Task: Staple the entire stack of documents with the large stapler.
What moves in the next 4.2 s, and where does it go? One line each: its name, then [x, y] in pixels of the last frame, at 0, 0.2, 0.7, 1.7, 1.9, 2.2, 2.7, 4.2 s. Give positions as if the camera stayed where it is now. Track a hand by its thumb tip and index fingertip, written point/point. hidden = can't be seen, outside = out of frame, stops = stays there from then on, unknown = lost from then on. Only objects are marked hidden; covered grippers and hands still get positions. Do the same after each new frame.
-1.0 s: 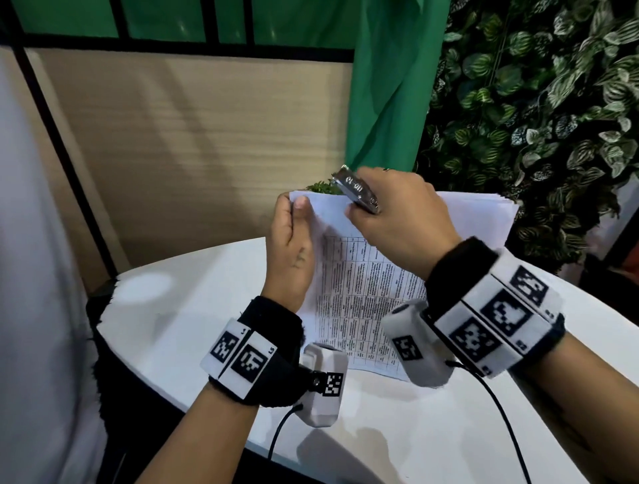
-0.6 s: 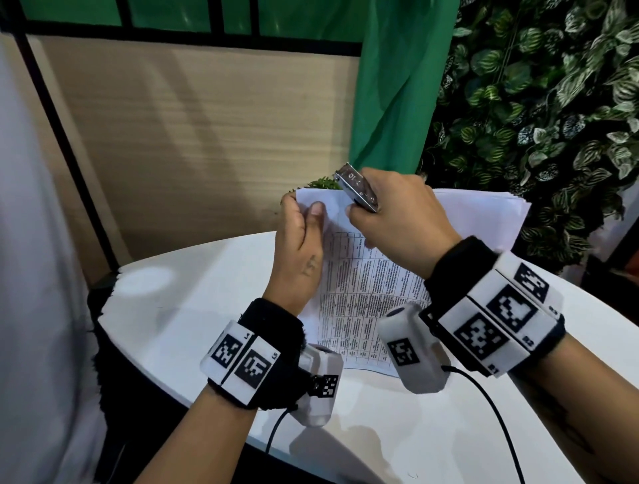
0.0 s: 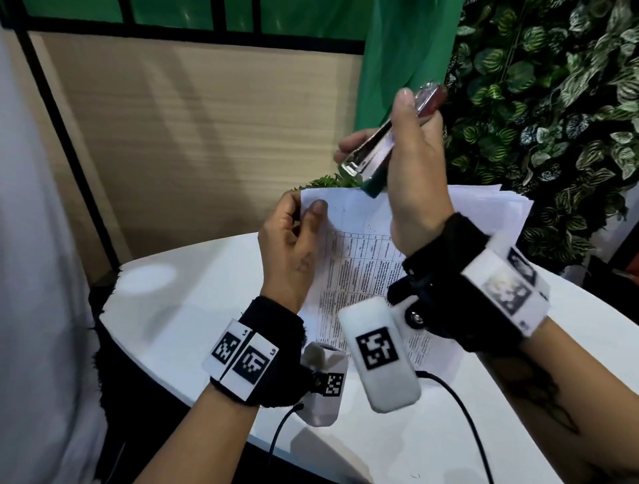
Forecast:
stack of printed documents: [391, 276] [402, 278] [404, 281] [389, 282] [386, 281] [383, 281] [392, 288] [378, 369]
large green and metal stapler: [384, 143] [365, 143] [347, 145] [341, 162] [340, 160] [447, 105] [520, 251] [458, 328]
left hand: [323, 196]/[323, 210] [319, 198]/[325, 206] [316, 201]/[319, 209] [333, 208]/[346, 217] [335, 207]/[347, 218] [334, 195]/[337, 219] [327, 206]/[346, 205] [342, 288]/[320, 287]
right hand: [400, 91]/[389, 108] [359, 101]/[362, 124] [326, 132]/[348, 131] [309, 151]/[334, 171] [309, 151]/[334, 172] [421, 69]/[415, 98] [490, 256]/[482, 220] [435, 339]/[445, 341]

